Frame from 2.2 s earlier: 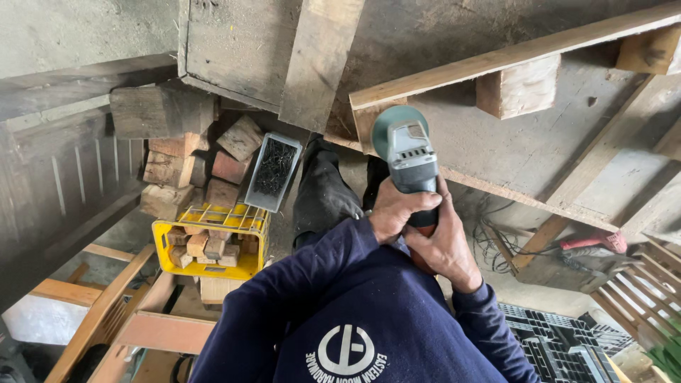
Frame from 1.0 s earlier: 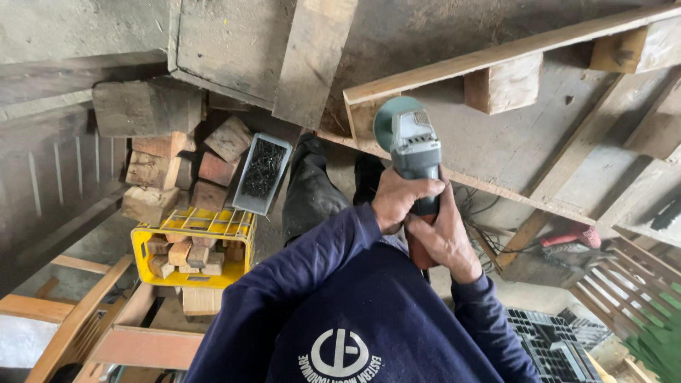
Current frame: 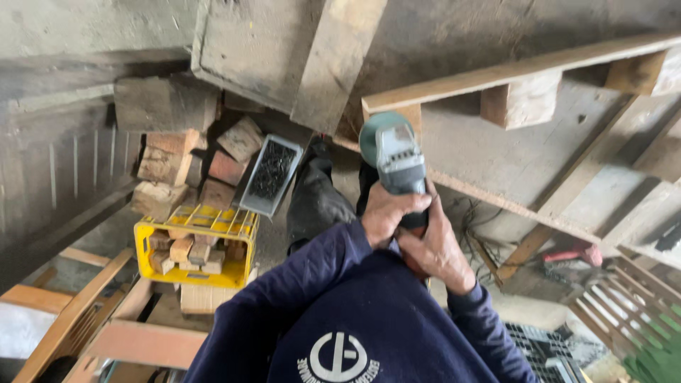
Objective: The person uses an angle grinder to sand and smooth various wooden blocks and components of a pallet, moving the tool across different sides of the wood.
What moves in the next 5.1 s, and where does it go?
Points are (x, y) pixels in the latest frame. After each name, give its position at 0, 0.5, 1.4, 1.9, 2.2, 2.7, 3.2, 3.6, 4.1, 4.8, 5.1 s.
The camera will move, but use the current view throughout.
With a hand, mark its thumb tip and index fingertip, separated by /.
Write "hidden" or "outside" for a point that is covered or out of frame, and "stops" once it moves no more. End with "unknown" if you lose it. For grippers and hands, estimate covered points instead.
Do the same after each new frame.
orange and gray angle grinder: (404, 183) (430, 171) (401, 187) (426, 183) (421, 206) (421, 210) (429, 178) (440, 216) (476, 249) (513, 279) (508, 297)
wooden plank with three blocks: (519, 87) (519, 87) (519, 87) (519, 87) (519, 87) (519, 87) (519, 87) (519, 87) (519, 87) (577, 72) (559, 112)
left hand: (424, 201)/(424, 187) (450, 189)/(448, 173) (421, 202)/(422, 188) (443, 201)/(442, 185) (440, 222)/(441, 207) (435, 230)/(436, 219) (444, 191)/(444, 181) (447, 234)/(450, 221) (437, 187)/(436, 156) (501, 178)/(495, 152) (507, 213)/(505, 196)
right hand: (400, 231)/(425, 175) (422, 219)/(447, 167) (401, 235)/(422, 173) (415, 231)/(437, 181) (410, 247)/(439, 197) (404, 256)/(441, 208) (416, 221)/(449, 171) (414, 251)/(456, 214) (454, 255)/(474, 240) (498, 285)/(509, 270) (503, 300)/(503, 289)

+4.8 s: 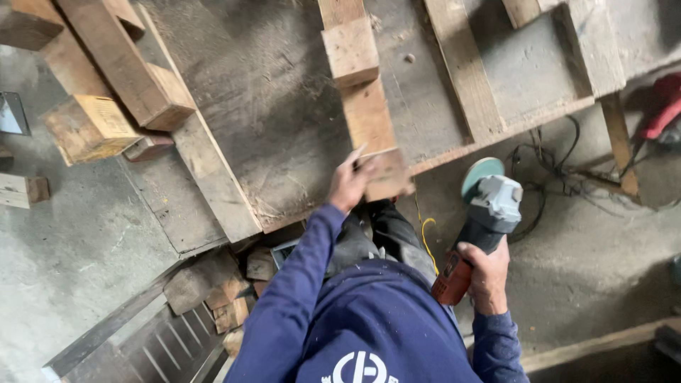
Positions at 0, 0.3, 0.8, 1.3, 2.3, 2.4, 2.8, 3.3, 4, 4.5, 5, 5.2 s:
orange and gray angle grinder: (483, 227) (507, 246) (483, 267) (452, 253) (466, 245) (468, 242) (467, 242) (464, 241) (461, 247) (449, 252) (448, 249) (444, 253)
wooden plank with three blocks: (352, 55) (383, 78) (410, 82) (397, 82) (401, 86) (404, 85) (399, 87) (398, 85) (395, 89) (402, 84) stops
left hand: (376, 163)/(369, 146) (431, 174)/(425, 160) (481, 191)/(500, 173) (486, 148)/(468, 150) (484, 148)/(463, 155) stops
right hand: (465, 246)/(478, 220) (492, 255)/(502, 239) (477, 270)/(479, 258) (448, 255)/(442, 243) (464, 249)/(460, 229) (465, 248)/(460, 229) (466, 245)/(459, 227) (462, 242)/(456, 228) (458, 249)/(455, 230) (447, 258)/(443, 238) (443, 253)/(441, 236) (441, 258)/(439, 239)

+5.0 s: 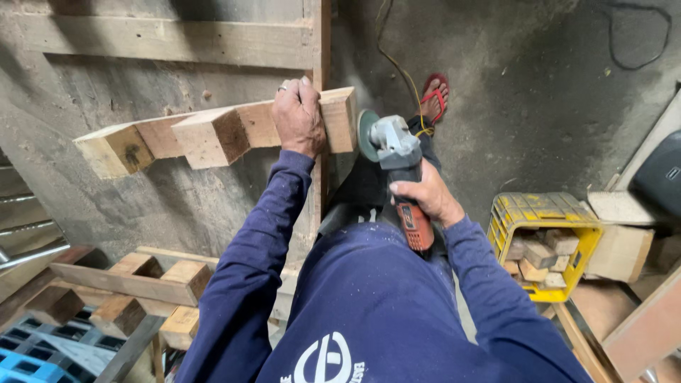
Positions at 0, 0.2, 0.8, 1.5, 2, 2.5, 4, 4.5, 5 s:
orange and gray angle grinder: (403, 171) (403, 180) (403, 174) (405, 159) (409, 148) (410, 157) (408, 174) (403, 170) (404, 166)
right hand: (394, 188)/(391, 163) (395, 194)/(391, 169) (396, 188)/(392, 167) (399, 171)/(395, 153) (404, 160)/(398, 147) (408, 168)/(398, 157) (402, 188)/(396, 167) (396, 180)/(393, 164) (395, 179)/(393, 160)

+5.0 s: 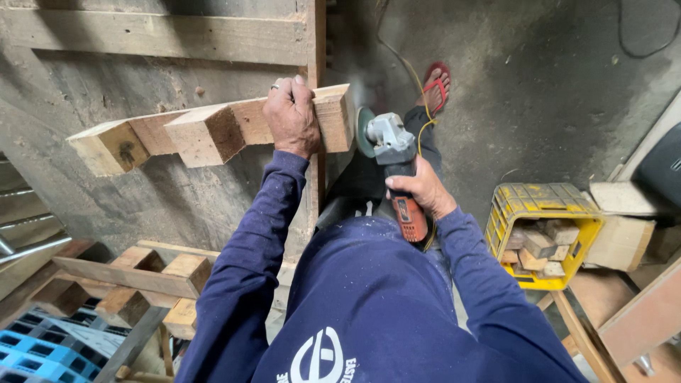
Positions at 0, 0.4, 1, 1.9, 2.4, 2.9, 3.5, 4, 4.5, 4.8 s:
orange and gray angle grinder: (399, 168) (398, 173) (397, 160) (401, 164) (397, 144) (399, 148) (400, 168) (405, 174) (400, 160) (398, 156)
right hand: (390, 182)/(388, 162) (391, 189)/(387, 164) (388, 179)/(384, 148) (392, 179)/(388, 149) (390, 163)/(388, 134) (391, 164)/(388, 133) (391, 184)/(387, 155) (396, 191)/(391, 162) (392, 175)/(392, 154) (391, 171)/(389, 148)

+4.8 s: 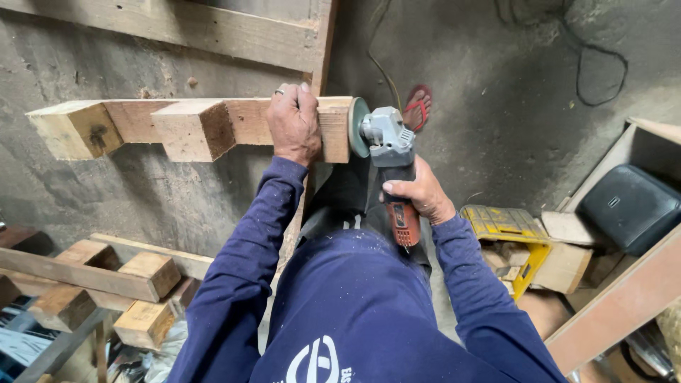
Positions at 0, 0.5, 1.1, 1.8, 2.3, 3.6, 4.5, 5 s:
orange and gray angle grinder: (396, 170) (396, 156) (431, 156) (316, 186) (330, 165) (390, 179) (390, 172) (387, 165)
wooden plank with three blocks: (196, 126) (191, 124) (188, 142) (150, 123) (147, 150) (176, 135) stops
left hand: (307, 86)/(306, 103) (308, 83)/(305, 103) (262, 159)/(240, 151) (182, 128)/(114, 98) (138, 133)/(112, 143) (297, 83)/(303, 92) (289, 87)/(296, 96) (292, 87)/(297, 99)
right hand: (389, 184)/(387, 160) (390, 168)/(387, 153) (423, 184)/(421, 156) (311, 214)/(312, 184) (325, 190)/(329, 168) (383, 193)/(380, 169) (384, 187)/(380, 159) (380, 178)/(376, 156)

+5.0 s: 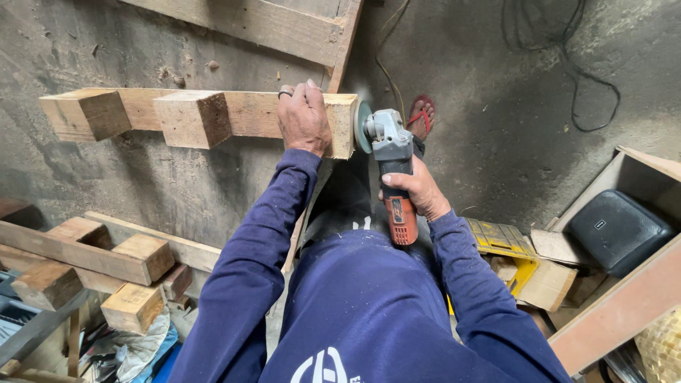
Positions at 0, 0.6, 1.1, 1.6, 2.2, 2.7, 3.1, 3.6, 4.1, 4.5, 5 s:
orange and gray angle grinder: (395, 166) (398, 166) (399, 163) (398, 161) (392, 181) (389, 193) (390, 191) (397, 174) (403, 167) (402, 168) (400, 173)
right hand: (388, 177)/(384, 157) (392, 174)/(386, 159) (391, 174)/(388, 152) (390, 173)/(388, 149) (383, 193)/(384, 170) (380, 204)/(381, 174) (382, 201)/(382, 176) (393, 184)/(388, 167) (400, 174)/(392, 164) (400, 174)/(389, 165) (399, 178)/(389, 170)

